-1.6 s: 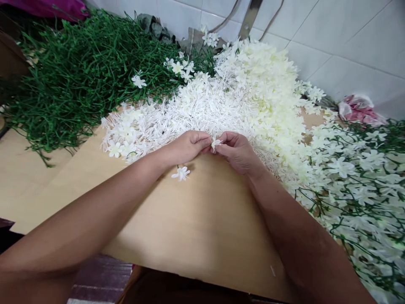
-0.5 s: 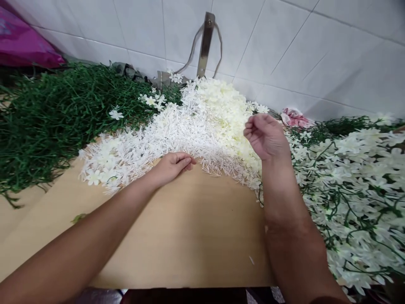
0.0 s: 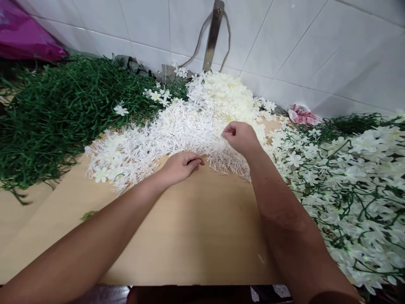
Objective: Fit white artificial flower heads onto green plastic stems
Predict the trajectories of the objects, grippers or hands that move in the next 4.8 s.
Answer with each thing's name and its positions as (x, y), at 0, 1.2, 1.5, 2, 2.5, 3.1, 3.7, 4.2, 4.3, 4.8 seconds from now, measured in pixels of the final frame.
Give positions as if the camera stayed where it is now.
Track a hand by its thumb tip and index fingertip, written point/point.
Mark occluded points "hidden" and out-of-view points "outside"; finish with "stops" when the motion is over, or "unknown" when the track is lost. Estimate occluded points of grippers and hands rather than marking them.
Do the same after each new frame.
white flower head: hidden hidden hidden hidden hidden (192, 147) (185, 139) (187, 143) (186, 143) (192, 139)
white plastic stamen piece: hidden hidden hidden (208, 132) (206, 138) (206, 135) (197, 136) (194, 141) (192, 141) (197, 136)
left hand: (200, 161)/(203, 166) (199, 91)/(198, 93) (190, 123)/(184, 122) (187, 140)/(190, 140) (193, 158)/(195, 156) (192, 148)/(192, 148) (190, 141)/(186, 140) (195, 145)/(186, 149) (193, 145)/(185, 149) (136, 120)/(140, 118)
right hand: (223, 135)/(223, 137) (224, 139)/(221, 139) (227, 142)/(223, 142) (206, 138)/(208, 136) (203, 142)/(204, 143) (198, 140)/(202, 140) (190, 137)/(193, 139) (188, 144)/(192, 145) (185, 145)/(192, 144) (187, 139)/(195, 140)

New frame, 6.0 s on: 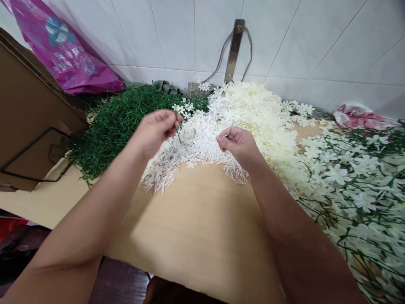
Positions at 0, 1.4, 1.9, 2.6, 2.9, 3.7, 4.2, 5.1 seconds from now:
white flower head: (219, 138) (205, 159) (203, 164) stops
forked green plastic stem: (177, 129) (191, 177) (192, 178) (195, 181) (196, 183) (192, 181) (189, 182) (187, 182)
white plastic stamen piece: (223, 136) (210, 154) (208, 160) (207, 162) (208, 163) (208, 163) (208, 163) (206, 166)
left hand: (178, 117)/(177, 122) (207, 159)/(198, 168) (205, 159)/(195, 168) (203, 161)/(199, 170) (202, 163)/(199, 172) (204, 164)/(203, 171) (209, 162)/(198, 171) (207, 166)/(199, 171)
right hand: (211, 140)/(219, 140) (198, 157)/(207, 159) (197, 162)/(206, 162) (198, 164)/(206, 165) (197, 166)/(207, 166) (203, 166)/(206, 164) (206, 164)/(207, 163) (203, 167)/(207, 166)

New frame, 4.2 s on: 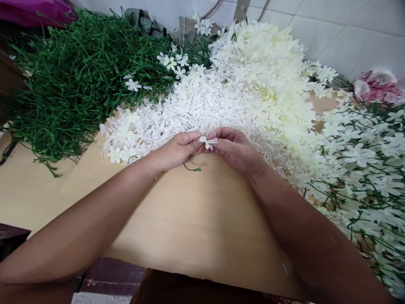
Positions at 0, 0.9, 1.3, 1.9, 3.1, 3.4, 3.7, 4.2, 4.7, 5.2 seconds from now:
white flower head: (206, 142) (204, 144) (202, 143) (201, 144) (241, 162) (239, 166) (240, 168) (242, 170) (240, 164) (240, 164)
forked green plastic stem: (187, 165) (184, 165) (183, 165) (187, 166) (211, 173) (212, 181) (212, 183) (214, 184) stops
white flower head: (133, 84) (133, 84) (133, 84) (133, 84) (133, 84) (133, 84) (133, 84) (133, 84) (132, 86) (128, 72)
left hand: (215, 140)/(198, 152) (210, 146)/(199, 152) (209, 148)/(198, 152) (205, 148)/(197, 151) (215, 148)/(211, 160) (217, 157)/(213, 169) (219, 160)/(215, 169) (212, 157)/(214, 158) (127, 83)/(131, 79) (128, 70)/(128, 75)
right hand: (211, 143)/(210, 141) (207, 147)/(211, 145) (204, 147)/(211, 145) (200, 146)/(210, 146) (242, 121)/(244, 121) (241, 112)/(236, 113) (243, 121)/(242, 122) (253, 105)/(255, 99) (254, 106)/(255, 103) (252, 102)/(256, 100)

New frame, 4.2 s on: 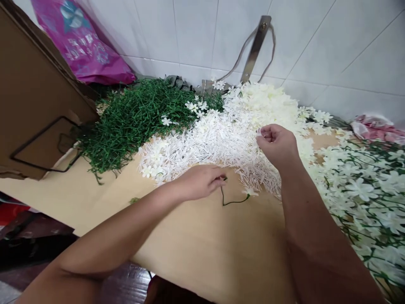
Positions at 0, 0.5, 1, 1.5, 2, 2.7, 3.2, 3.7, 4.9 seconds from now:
white flower head: (166, 121) (166, 121) (167, 114) (220, 150) (217, 152) (221, 156) (218, 159) stops
white plastic stamen piece: (259, 134) (260, 136) (259, 137) (226, 147) hidden hidden hidden (219, 154) (223, 153)
left hand: (223, 179)/(225, 180) (164, 120)/(166, 117) (168, 114)/(166, 116) (218, 152)/(215, 150) (213, 155)/(212, 153) (222, 154)/(216, 155) (222, 158)/(216, 157) (217, 156)/(213, 153) (217, 156)/(214, 156)
right hand: (257, 139)/(259, 135) (258, 140)/(259, 138) (256, 137)/(259, 137) (225, 149)/(229, 149) (224, 155)/(226, 157) (229, 158)/(230, 160) (228, 161)/(228, 162) (220, 156)/(219, 159) (216, 155)/(222, 154)

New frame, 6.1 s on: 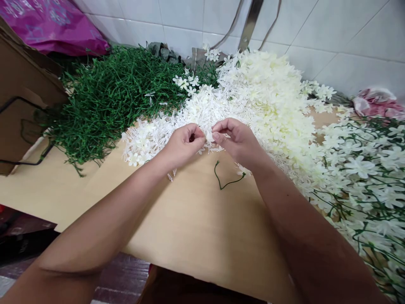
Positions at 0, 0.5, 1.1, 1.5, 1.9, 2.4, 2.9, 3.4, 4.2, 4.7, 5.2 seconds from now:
white flower head: (244, 171) (244, 171) (244, 171) (244, 171) (244, 171) (226, 176) (222, 178) (209, 181) (199, 185) (204, 181) (208, 179)
forked green plastic stem: (222, 187) (222, 187) (222, 187) (222, 187) (222, 187) (205, 170) (202, 165) (196, 164) (190, 167) (190, 164) (194, 166)
white flower head: (209, 138) (214, 139) (212, 136) (212, 140) (219, 142) (221, 145) (220, 145) (218, 145) (211, 151) (213, 145) (214, 149)
left hand: (205, 141)/(202, 141) (210, 142)/(207, 142) (212, 142)/(205, 143) (212, 144)/(206, 143) (218, 155)/(208, 155) (212, 152)/(210, 153) (216, 147)/(213, 147) (218, 146)/(212, 148) (212, 150)/(206, 153) (216, 146)/(206, 152) (219, 145)/(209, 156)
right hand: (209, 136)/(215, 134) (212, 144)/(214, 147) (213, 141)/(214, 141) (213, 144)/(216, 138) (215, 144)/(222, 139) (218, 146)/(222, 142) (220, 146)/(223, 143) (216, 149)/(224, 145) (205, 156)/(217, 151) (209, 151)/(217, 147) (211, 153)/(216, 148)

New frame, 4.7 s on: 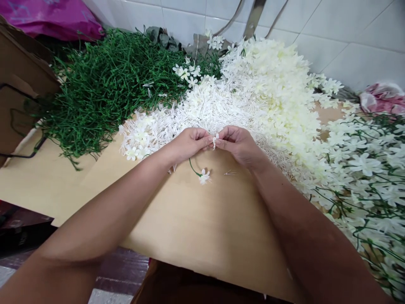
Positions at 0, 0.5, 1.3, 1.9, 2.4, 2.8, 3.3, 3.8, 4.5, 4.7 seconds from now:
white flower head: (204, 177) (209, 175) (217, 174) hidden hidden hidden hidden hidden hidden hidden
forked green plastic stem: (190, 160) (194, 161) (200, 160) hidden hidden hidden hidden hidden hidden hidden
white plastic stamen piece: hidden hidden hidden hidden hidden (246, 125) (250, 116) (241, 118) (234, 114) (241, 113)
left hand: (217, 141)/(207, 147) (221, 140)/(210, 152) (224, 133)/(213, 150) (220, 144)/(218, 155) (221, 149)/(217, 158) (221, 150)/(217, 159) (222, 143)/(218, 153) (240, 121)/(238, 117) (241, 108)/(227, 118) (216, 131)/(213, 133)
right hand: (211, 146)/(219, 142) (213, 148)/(217, 143) (218, 146)/(225, 141) (309, 99)/(307, 103) (257, 124)/(261, 123) (246, 128)/(249, 128) (247, 117)/(255, 117) (237, 124)/(246, 122) (234, 116)/(237, 119) (235, 114)/(242, 120)

